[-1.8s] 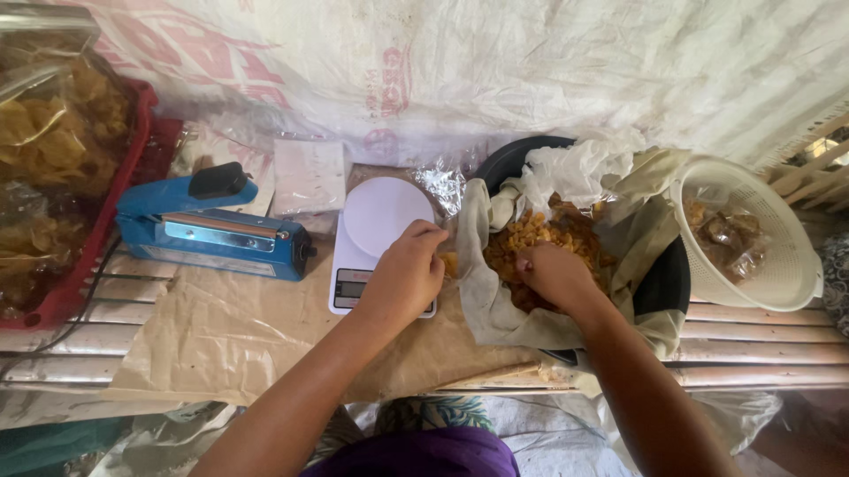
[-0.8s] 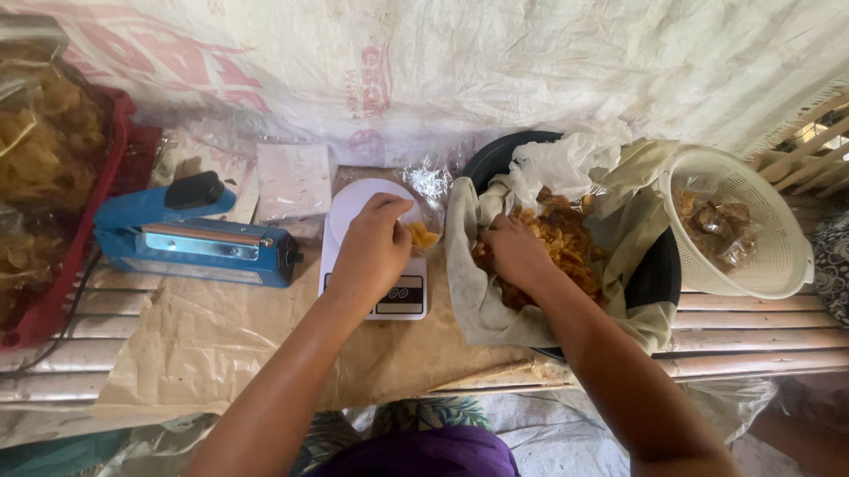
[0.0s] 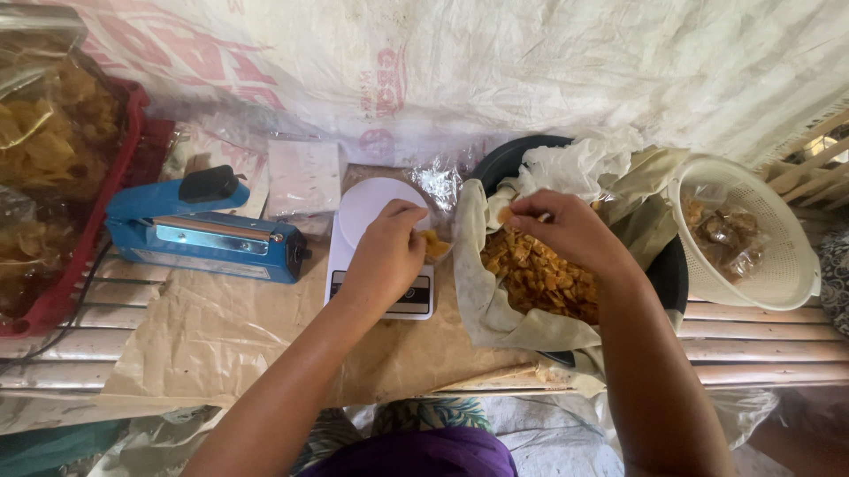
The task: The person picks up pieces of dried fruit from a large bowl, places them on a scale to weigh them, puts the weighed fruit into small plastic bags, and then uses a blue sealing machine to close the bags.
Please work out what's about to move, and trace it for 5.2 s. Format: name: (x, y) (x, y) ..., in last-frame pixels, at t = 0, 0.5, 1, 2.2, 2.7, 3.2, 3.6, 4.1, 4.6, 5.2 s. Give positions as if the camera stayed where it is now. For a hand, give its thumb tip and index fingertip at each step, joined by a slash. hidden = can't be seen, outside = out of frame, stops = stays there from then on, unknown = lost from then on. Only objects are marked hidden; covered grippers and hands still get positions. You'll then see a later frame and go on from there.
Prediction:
small clear plastic bag of dried fruit: (434, 244) (441, 242) (445, 244) (433, 236) (440, 241) (415, 235) (396, 236) (377, 207) (372, 217) (372, 218)
left hand: (417, 234)/(426, 212) (425, 232)/(436, 209) (431, 239)/(440, 216) (414, 232)/(423, 211) (425, 236)/(434, 213) (393, 228)/(403, 205) (363, 227)/(375, 209) (353, 226)/(357, 199) (351, 260)/(366, 241) (360, 282)/(373, 244)
right hand: (514, 224)/(511, 212) (501, 258)/(492, 246) (515, 232)/(515, 225) (527, 262)/(522, 234) (532, 229)/(529, 222) (441, 244)/(434, 241) (427, 234)/(420, 231) (421, 217)/(407, 191) (426, 260)/(415, 251) (412, 261)/(404, 252)

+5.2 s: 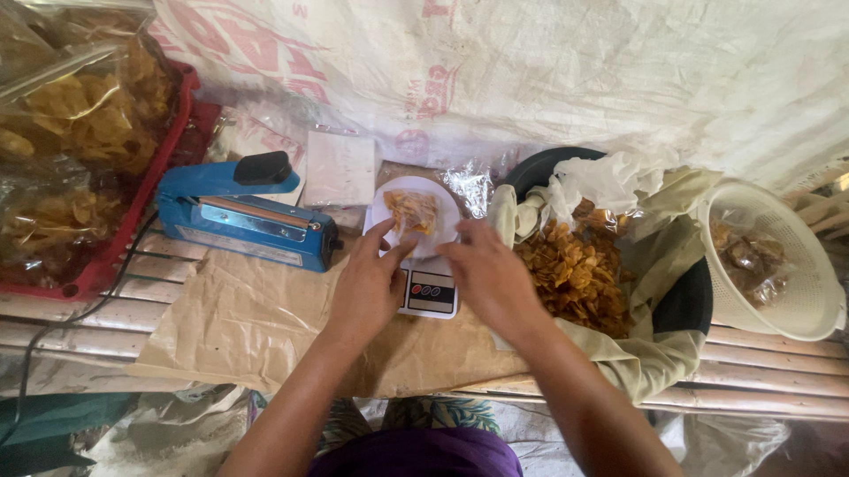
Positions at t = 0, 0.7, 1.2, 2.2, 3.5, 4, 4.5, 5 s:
small clear plastic bag of dried fruit: (413, 215) (416, 215) (413, 216) (459, 204) (417, 227) stops
left hand: (394, 276)/(412, 240) (386, 269)/(401, 240) (389, 282)/(410, 250) (441, 168)/(445, 163) (396, 265)/(406, 246) (398, 269)/(408, 248) (391, 267)/(401, 239) (406, 262)/(414, 237)
right hand: (449, 260)/(441, 251) (467, 269)/(470, 258) (504, 274)/(505, 262) (444, 334)/(430, 316) (465, 300)/(461, 273) (464, 300)/(456, 279) (419, 273)/(415, 244) (437, 256)/(436, 243)

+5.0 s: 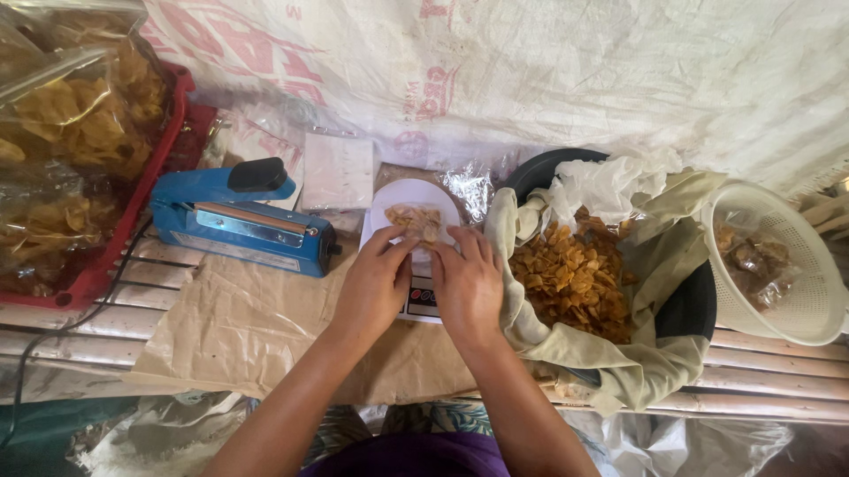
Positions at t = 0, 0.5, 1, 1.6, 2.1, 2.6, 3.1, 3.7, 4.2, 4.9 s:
small clear plastic bag of dried fruit: (417, 225) (419, 228) (415, 224) (417, 228) (418, 236) (420, 237) (418, 229) (441, 240) (439, 245) (441, 249)
left hand: (406, 264)/(415, 239) (398, 249)/(412, 227) (395, 275)/(412, 254) (386, 268)/(401, 245) (385, 271)/(397, 253) (385, 271)/(399, 258) (417, 289)/(429, 268) (402, 243)/(405, 228) (422, 233)/(418, 219) (417, 221)/(428, 220)
right hand: (437, 258)/(437, 245) (566, 258)/(573, 244) (444, 278)/(441, 264) (433, 256)/(428, 238) (451, 273)/(454, 267) (569, 285)/(576, 275) (455, 286)/(445, 256) (490, 231)/(493, 238) (484, 231)/(481, 208) (486, 211)/(460, 210)

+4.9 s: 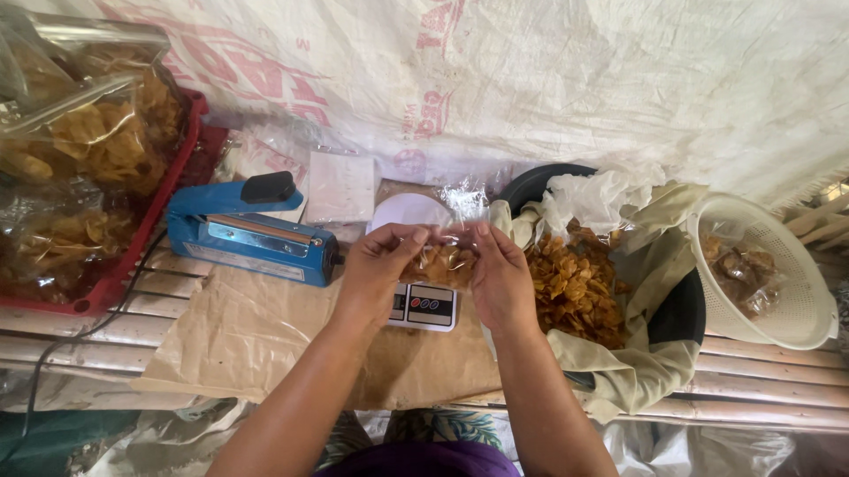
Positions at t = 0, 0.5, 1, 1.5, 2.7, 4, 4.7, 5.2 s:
small clear plastic bag of dried fruit: (442, 261) (434, 262) (408, 252) (404, 249) (404, 257) (418, 258) (397, 253) (378, 236)
left hand: (419, 234)/(429, 234) (403, 231)/(410, 230) (372, 220)/(377, 225) (368, 215)/(373, 216) (355, 210)/(360, 220) (376, 256)/(380, 257) (356, 228)/(369, 226) (294, 239)/(306, 230)
right hand: (483, 225)/(459, 224) (475, 227)/(452, 226) (443, 214)/(421, 206) (444, 211)/(420, 209) (440, 219)/(420, 214) (457, 226)/(436, 220) (432, 231)/(417, 214) (383, 196)/(369, 194)

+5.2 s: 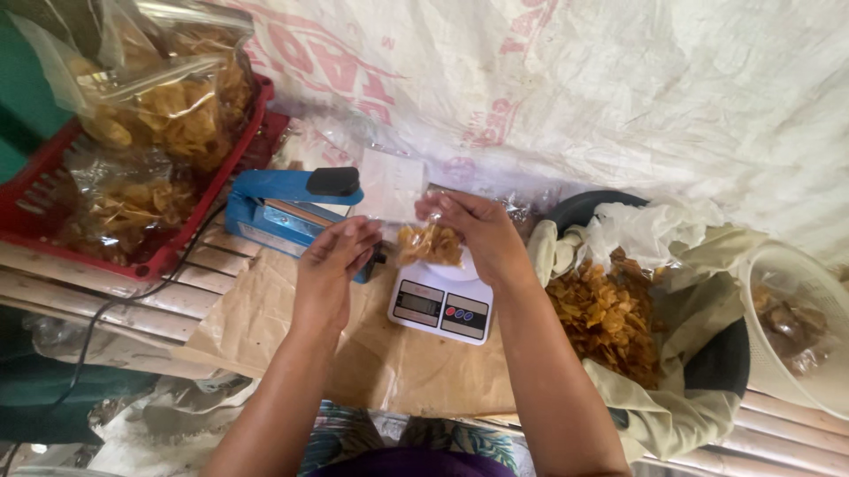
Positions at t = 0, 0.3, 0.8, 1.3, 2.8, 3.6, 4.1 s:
small clear plastic bag of dried fruit: (430, 238) (352, 213) (316, 212) stops
left hand: (350, 230)/(361, 224) (283, 251)/(293, 241) (295, 236)/(305, 222) (312, 229)/(298, 211) (329, 240)/(277, 205) (334, 238)/(302, 203) (330, 245)/(284, 216)
right hand: (441, 200)/(426, 197) (353, 197)/(351, 196) (342, 247)/(315, 229) (360, 245)/(327, 227) (330, 219)/(306, 194) (349, 236)/(328, 209) (345, 246)/(322, 217)

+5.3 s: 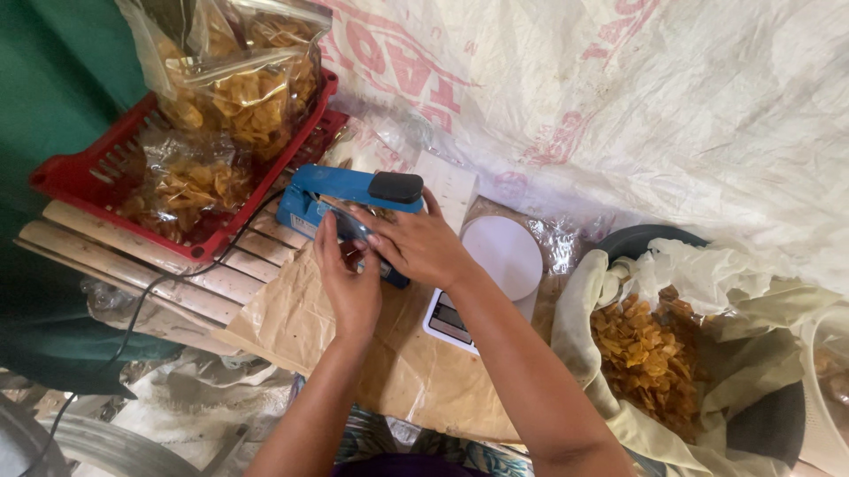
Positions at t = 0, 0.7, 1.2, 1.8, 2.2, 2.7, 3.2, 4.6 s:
right hand: (378, 237)/(357, 207) (384, 240)/(364, 213) (379, 243)/(356, 219) (368, 215)/(353, 189) (383, 251)/(363, 220) (401, 238)/(382, 212) (397, 255)/(378, 229) (410, 237)/(398, 209)

